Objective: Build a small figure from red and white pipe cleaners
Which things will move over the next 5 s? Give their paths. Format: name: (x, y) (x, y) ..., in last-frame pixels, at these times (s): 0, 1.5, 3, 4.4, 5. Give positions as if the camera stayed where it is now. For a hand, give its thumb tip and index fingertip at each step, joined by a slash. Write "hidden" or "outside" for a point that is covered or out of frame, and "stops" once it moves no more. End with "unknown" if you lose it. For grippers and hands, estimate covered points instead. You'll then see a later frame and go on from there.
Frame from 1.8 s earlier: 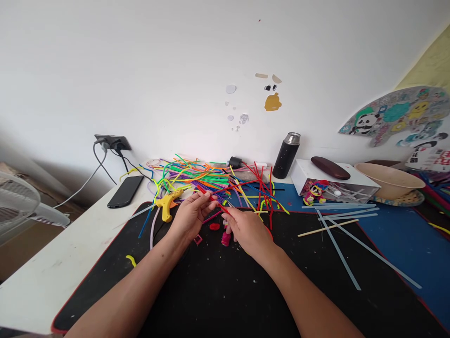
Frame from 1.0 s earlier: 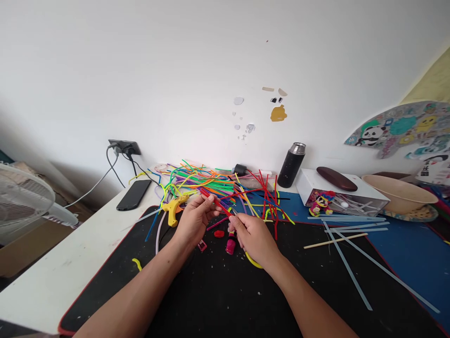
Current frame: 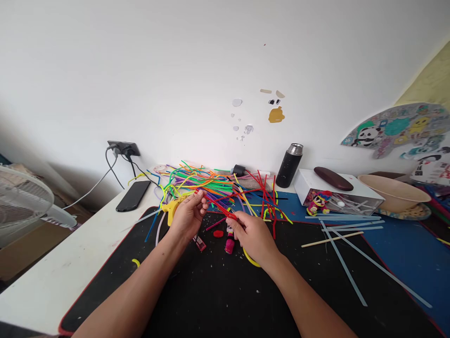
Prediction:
red pipe cleaner: (221, 208) (229, 217) (227, 221) (229, 218) (231, 218)
left hand: (206, 191)/(205, 193) (233, 220)/(224, 231) (230, 218)/(220, 228) (229, 220)/(226, 231) (237, 222)/(233, 232)
right hand: (228, 218)/(235, 231) (228, 219)/(228, 219) (230, 215)/(230, 222) (236, 210)/(233, 216) (234, 210)/(229, 215)

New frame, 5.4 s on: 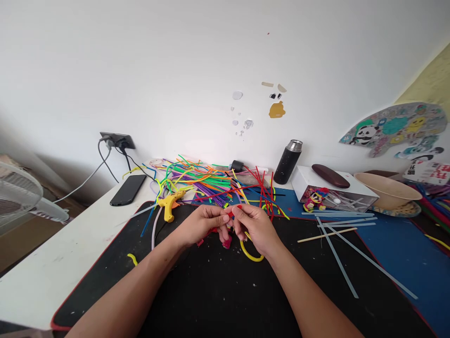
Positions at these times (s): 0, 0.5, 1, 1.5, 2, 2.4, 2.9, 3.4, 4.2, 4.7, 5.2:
red pipe cleaner: (230, 215) (230, 213) (230, 214) (230, 209) (231, 198) (228, 198) (230, 201) (229, 203) (229, 204) (229, 205) (228, 212)
left hand: (234, 217)/(231, 231) (234, 216)/(229, 229) (232, 216)/(232, 227) (235, 214)/(230, 228) (218, 200)/(218, 195) (213, 195)/(216, 192) (215, 195)/(216, 196) (219, 198)/(219, 200) (220, 199)/(220, 204) (222, 201)/(219, 207) (225, 202)/(221, 212)
right hand: (233, 206)/(224, 213) (237, 202)/(229, 209) (237, 201)/(231, 212) (230, 206)/(232, 220) (248, 195)/(254, 211) (243, 197)/(249, 213) (240, 200)/(243, 215) (238, 200)/(242, 220) (238, 201)/(232, 206) (237, 201)/(239, 220) (234, 207)/(238, 222)

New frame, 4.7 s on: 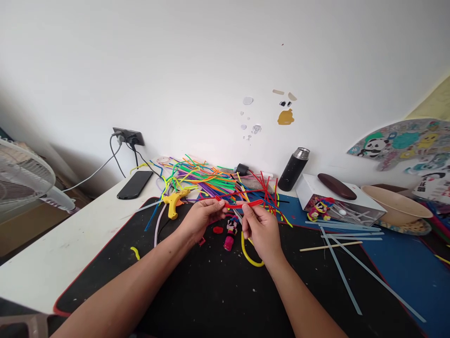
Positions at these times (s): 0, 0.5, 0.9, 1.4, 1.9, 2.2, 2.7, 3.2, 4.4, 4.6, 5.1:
left hand: (227, 202)/(224, 208) (231, 203)/(226, 213) (236, 213)/(231, 216) (237, 219)/(232, 218) (231, 207)/(225, 209) (230, 204)/(222, 208) (227, 198)/(218, 203) (230, 203)/(223, 207) (233, 205)/(224, 210) (233, 206)/(224, 211) (229, 201)/(221, 206)
right hand: (243, 203)/(243, 222) (239, 209)/(242, 225) (230, 217)/(234, 232) (227, 223)/(222, 230) (230, 215)/(228, 228) (232, 214)/(231, 227) (233, 211)/(232, 219) (233, 213)/(233, 224) (232, 217)/(228, 214) (232, 217)/(229, 215) (232, 215)/(230, 211)

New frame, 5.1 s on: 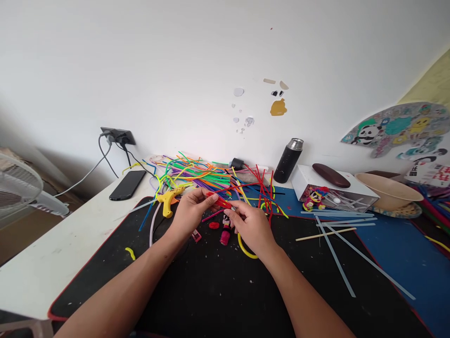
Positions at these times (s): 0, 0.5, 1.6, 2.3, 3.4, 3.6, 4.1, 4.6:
left hand: (222, 196)/(214, 201) (223, 197)/(215, 202) (223, 198)/(216, 203) (231, 205)/(228, 211) (227, 201)/(224, 208) (228, 203)/(226, 208) (228, 204)/(225, 210) (230, 209)/(225, 213)
right hand: (226, 210)/(224, 206) (228, 209)/(226, 214) (228, 206)/(228, 214) (229, 207)/(229, 218) (225, 209)/(226, 217) (225, 210)/(226, 220) (227, 207)/(229, 219) (228, 207)/(232, 219)

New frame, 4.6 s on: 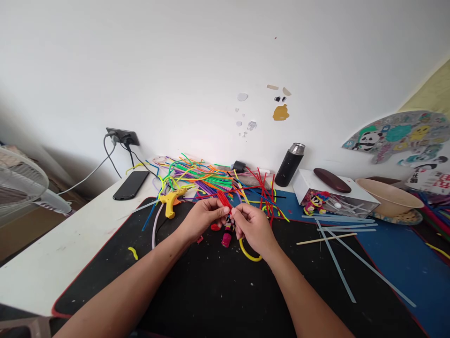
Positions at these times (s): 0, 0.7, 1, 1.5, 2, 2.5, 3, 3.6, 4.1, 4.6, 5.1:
left hand: (233, 211)/(228, 215) (233, 208)/(227, 215) (232, 206)/(227, 213) (236, 210)/(227, 218) (235, 215)/(228, 218) (234, 213)/(227, 215) (233, 213)/(227, 214) (235, 214)/(227, 213) (234, 211)/(227, 212) (230, 210)/(229, 210) (229, 203)/(223, 203)

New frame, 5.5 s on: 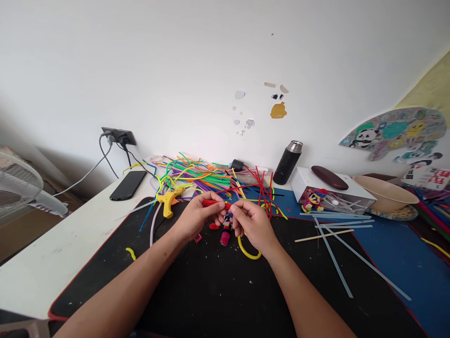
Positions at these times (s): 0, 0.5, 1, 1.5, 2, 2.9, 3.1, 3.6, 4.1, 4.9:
red pipe cleaner: (217, 204) (219, 206) (224, 207) (225, 210) (225, 210) (218, 205) (221, 203) (223, 201) stops
right hand: (231, 205)/(232, 216) (231, 207)/(234, 219) (227, 210)/(227, 204) (228, 213)/(224, 212) (227, 212)/(225, 215) (229, 206)/(229, 216) (232, 204)/(233, 215) (234, 202)/(233, 213) (230, 204)/(230, 216) (234, 202)/(231, 209)

